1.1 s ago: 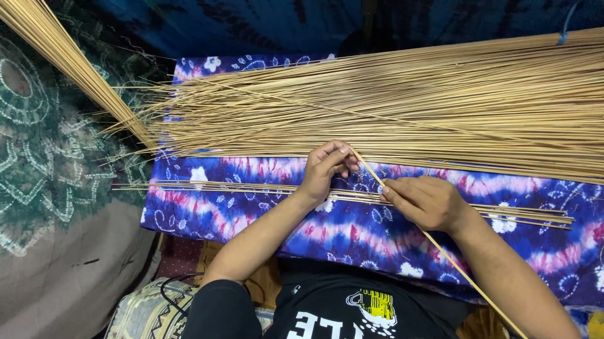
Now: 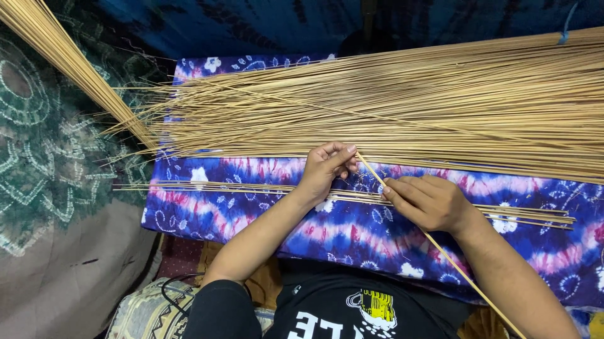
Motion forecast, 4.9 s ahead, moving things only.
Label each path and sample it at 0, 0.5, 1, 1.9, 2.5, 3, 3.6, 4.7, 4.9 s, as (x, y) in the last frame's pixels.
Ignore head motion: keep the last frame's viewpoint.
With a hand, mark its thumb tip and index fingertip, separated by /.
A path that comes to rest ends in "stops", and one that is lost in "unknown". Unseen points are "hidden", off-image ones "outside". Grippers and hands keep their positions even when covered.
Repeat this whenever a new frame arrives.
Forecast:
long thin tan reed stick: (437, 245) (437, 243) (437, 243) (438, 244) (438, 244) (437, 245) (440, 241) (495, 200) (497, 198)
left hand: (353, 147)/(353, 151) (349, 146)/(353, 149) (351, 148)/(352, 150) (352, 147)/(355, 148) (353, 148)/(354, 150) (351, 148)/(352, 150) (356, 155)/(355, 154) (358, 171)/(363, 162) (359, 170)/(364, 163)
right hand: (394, 196)/(386, 192) (396, 197)/(385, 191) (397, 199)/(386, 191) (402, 205)/(387, 191) (396, 196)/(388, 190) (391, 194)/(389, 192) (399, 197)/(388, 190) (413, 178)/(418, 176) (416, 175)/(419, 177)

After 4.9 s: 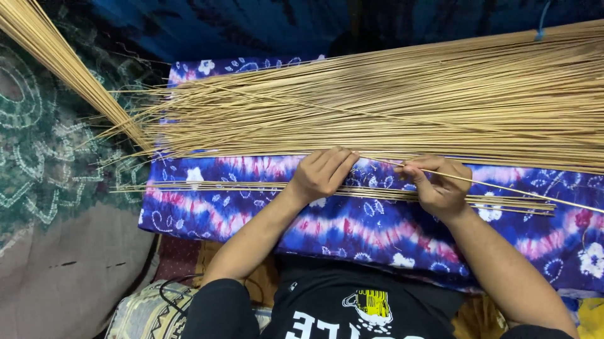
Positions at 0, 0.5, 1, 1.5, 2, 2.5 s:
left hand: (351, 162)/(356, 155) (362, 165)/(361, 161) (363, 173)/(363, 166) (360, 175)/(362, 170) (363, 172)/(363, 169) (364, 171)/(365, 168)

